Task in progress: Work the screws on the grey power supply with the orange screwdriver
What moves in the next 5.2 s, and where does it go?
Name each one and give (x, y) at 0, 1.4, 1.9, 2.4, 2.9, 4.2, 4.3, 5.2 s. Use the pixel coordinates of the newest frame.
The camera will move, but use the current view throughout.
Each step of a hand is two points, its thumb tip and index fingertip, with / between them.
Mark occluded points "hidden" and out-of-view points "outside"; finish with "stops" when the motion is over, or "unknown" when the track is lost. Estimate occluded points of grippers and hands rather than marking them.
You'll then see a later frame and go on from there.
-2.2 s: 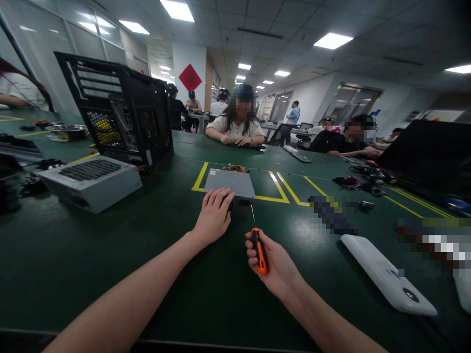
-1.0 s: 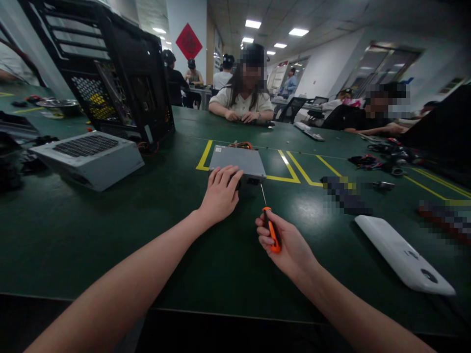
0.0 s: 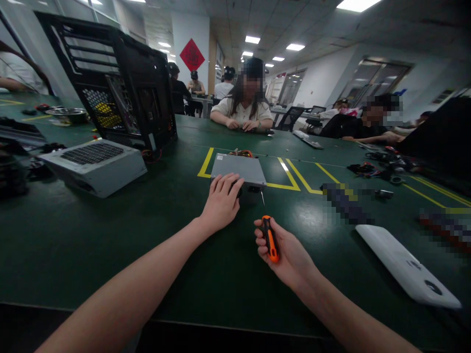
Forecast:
orange and black screwdriver: (269, 233) (280, 227) (283, 219) (287, 222) (287, 225) (272, 220) (281, 224) (279, 224)
right hand: (269, 219)/(260, 223) (273, 229)/(282, 220) (281, 223)/(279, 217) (287, 227)/(284, 222) (290, 229)/(287, 224) (273, 235)/(271, 222) (279, 232)/(277, 223) (278, 234)/(278, 224)

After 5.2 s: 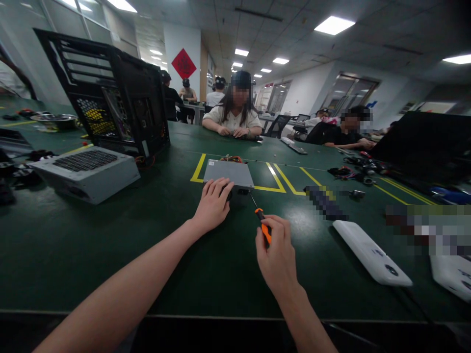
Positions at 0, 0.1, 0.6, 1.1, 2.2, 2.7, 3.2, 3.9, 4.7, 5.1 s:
left hand: (227, 201)/(235, 184) (227, 201)/(235, 185) (228, 201)/(235, 184) (231, 205)/(242, 196) (234, 207)/(245, 194) stops
right hand: (262, 230)/(262, 221) (269, 227)/(269, 221) (269, 227)/(267, 221) (269, 227)/(267, 221) (267, 227)/(265, 221) (267, 227)/(267, 221) (266, 226)/(266, 220) (267, 230)/(266, 219) (260, 218)/(258, 223) (257, 215)/(252, 221)

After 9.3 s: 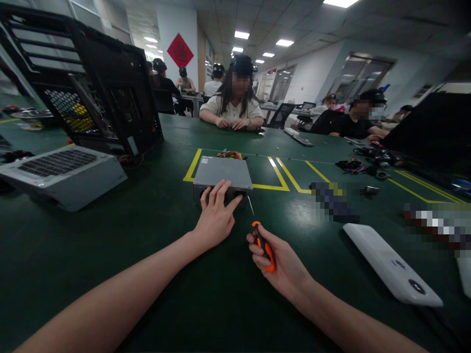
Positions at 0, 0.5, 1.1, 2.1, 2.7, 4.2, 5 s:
orange and black screwdriver: (261, 239) (262, 240) (259, 240) (258, 237) (256, 231) (259, 234) (261, 234)
left hand: (229, 213)/(242, 197) (230, 213)/(242, 198) (243, 226)/(258, 215) (258, 213)/(257, 222) (248, 204)/(248, 215) (227, 202)/(235, 188) (228, 202)/(235, 188)
right hand: (259, 227)/(255, 232) (258, 229)/(257, 233) (259, 228)/(251, 231) (258, 223)/(256, 243) (260, 263)/(240, 258) (263, 265)/(252, 243) (265, 268)/(259, 241)

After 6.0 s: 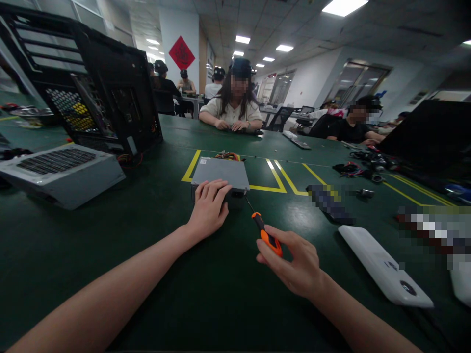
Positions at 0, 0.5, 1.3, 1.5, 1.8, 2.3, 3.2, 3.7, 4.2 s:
orange and black screwdriver: (263, 228) (264, 229) (264, 223) (262, 227) (268, 225) (264, 224) (265, 226) (266, 223) (291, 198)
left hand: (225, 203)/(233, 188) (225, 203)/(232, 188) (227, 206)/(240, 196) (228, 208)/(244, 198) stops
right hand: (263, 249)/(258, 245) (262, 242)/(261, 234) (263, 243)/(261, 234) (266, 241)/(263, 233) (266, 237)/(269, 226) (267, 239)/(266, 229) (262, 242)/(262, 228) (266, 237)/(265, 225) (290, 207)/(291, 192)

